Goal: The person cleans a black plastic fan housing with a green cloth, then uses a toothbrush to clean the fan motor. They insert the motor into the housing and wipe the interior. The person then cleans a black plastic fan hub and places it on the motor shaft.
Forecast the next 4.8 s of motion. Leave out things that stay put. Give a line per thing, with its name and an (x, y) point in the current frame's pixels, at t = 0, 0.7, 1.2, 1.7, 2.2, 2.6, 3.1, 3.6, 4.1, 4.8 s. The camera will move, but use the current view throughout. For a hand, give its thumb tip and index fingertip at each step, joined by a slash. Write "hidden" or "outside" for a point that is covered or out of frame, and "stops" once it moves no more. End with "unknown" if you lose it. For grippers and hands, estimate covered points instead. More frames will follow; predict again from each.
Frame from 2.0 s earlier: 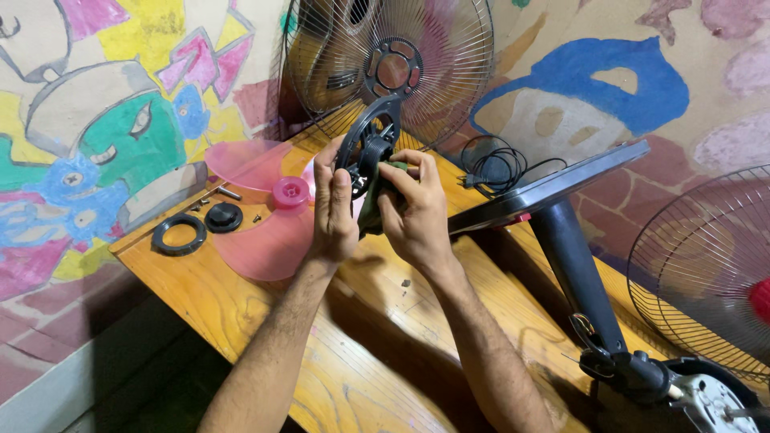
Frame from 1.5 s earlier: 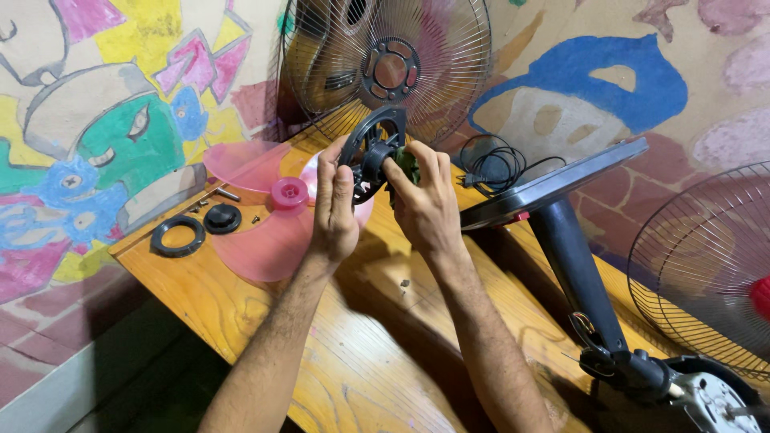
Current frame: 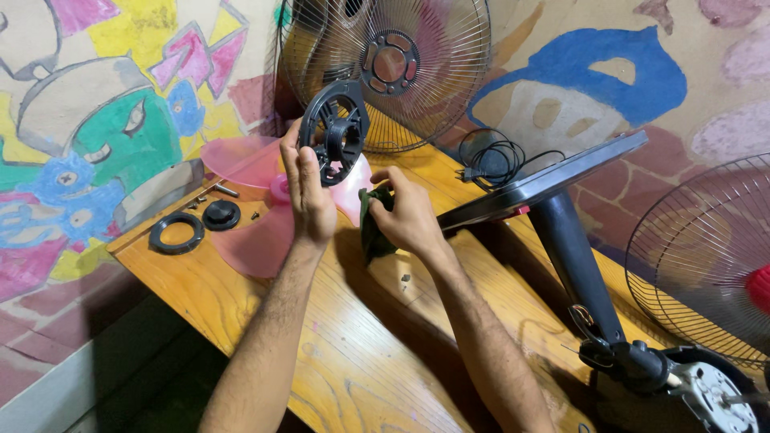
black plastic motor cover: (333, 133) (367, 146) (443, 187) (623, 229) outside outside outside outside outside outside
left hand: (302, 151)/(307, 118) (325, 167)/(328, 134) (394, 221)/(402, 181) (587, 277)/(578, 236) outside outside outside outside outside (724, 372)/(750, 307)
right hand: (369, 200)/(375, 178) (368, 196)/(398, 135) (445, 238)/(470, 175) (642, 286)/(667, 212) outside outside outside outside outside outside

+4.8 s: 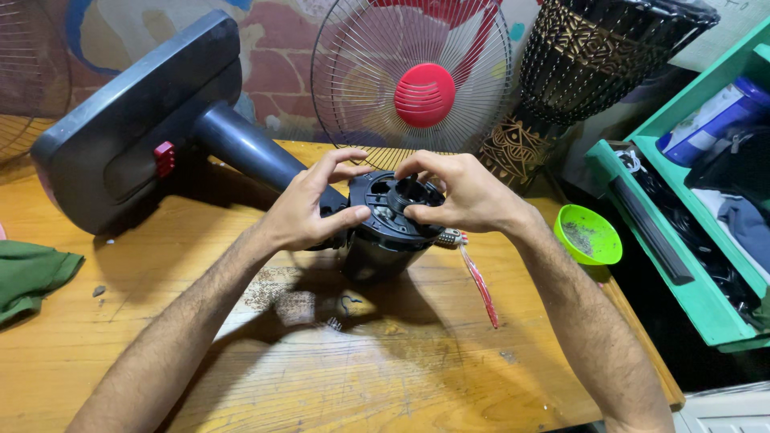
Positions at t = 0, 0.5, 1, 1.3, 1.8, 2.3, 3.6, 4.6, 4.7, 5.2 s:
red and grey screwdriver handle: (449, 238) (449, 238) (449, 238) (449, 238) (449, 238) (449, 238) (488, 201) (403, 204) (397, 186) (383, 139)
metal screwdriver shaft: hidden hidden hidden hidden hidden hidden (444, 174) (430, 109) (436, 88) (461, 92)
left hand: (366, 217)/(361, 154) (356, 223)/(353, 155) (357, 243)/(355, 155) (363, 246)/(356, 159) (361, 250)/(361, 178) (362, 248)/(370, 230) (348, 236)/(355, 221) (387, 221)/(375, 178) (406, 202)/(383, 154) (385, 149)/(378, 125)
right hand: (411, 213)/(399, 175) (402, 216)/(393, 179) (402, 226)/(394, 182) (405, 225)/(394, 175) (403, 226)/(394, 172) (406, 219)/(405, 158) (471, 201)/(463, 182) (428, 146)/(412, 143) (426, 129)/(410, 125) (435, 115)/(419, 109)

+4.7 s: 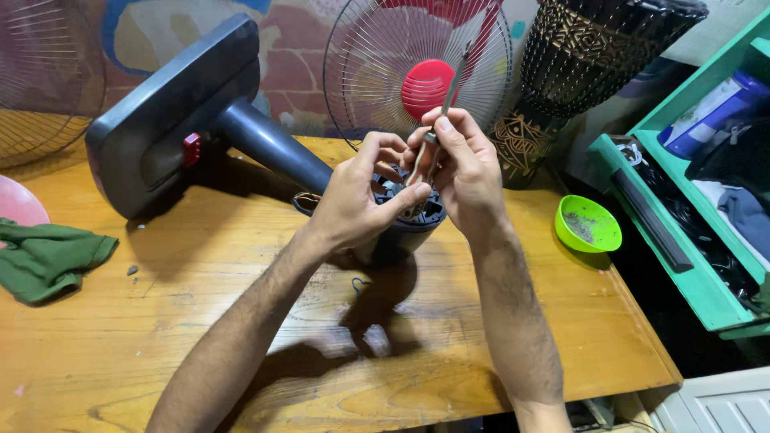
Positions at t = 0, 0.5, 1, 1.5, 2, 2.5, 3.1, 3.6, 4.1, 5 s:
red and grey screwdriver handle: (420, 174) (408, 131) (397, 120) (393, 123) (395, 134) (394, 139) (399, 146) (406, 143) (461, 140) (483, 181)
metal screwdriver shaft: (455, 84) (477, 87) (530, 88) (473, 117) (455, 129) (449, 132) (447, 140) (474, 114) (526, 65) (413, 210)
left hand: (428, 190)/(406, 146) (407, 141)/(400, 119) (388, 127)/(384, 117) (387, 133)/(385, 122) (389, 145)/(389, 130) (386, 152)/(392, 134) (395, 156)/(397, 144) (405, 151)/(405, 135) (422, 168)/(407, 125) (379, 234)/(387, 205)
right hand: (445, 122)/(430, 118) (452, 109)/(437, 104) (524, 95)/(512, 85) (492, 116)/(486, 111) (476, 128)/(472, 121) (473, 131)/(476, 123) (459, 143)/(460, 134) (465, 120)/(473, 93) (501, 99)/(468, 87) (443, 204)/(432, 199)

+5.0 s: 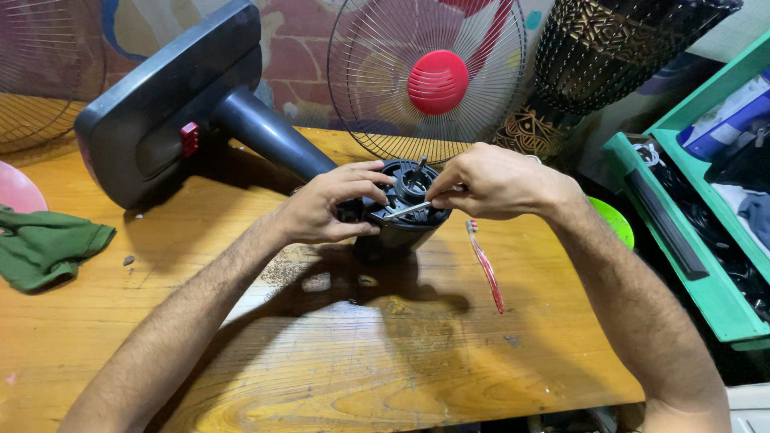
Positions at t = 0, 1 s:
red and grey screwdriver handle: (481, 183) (484, 167)

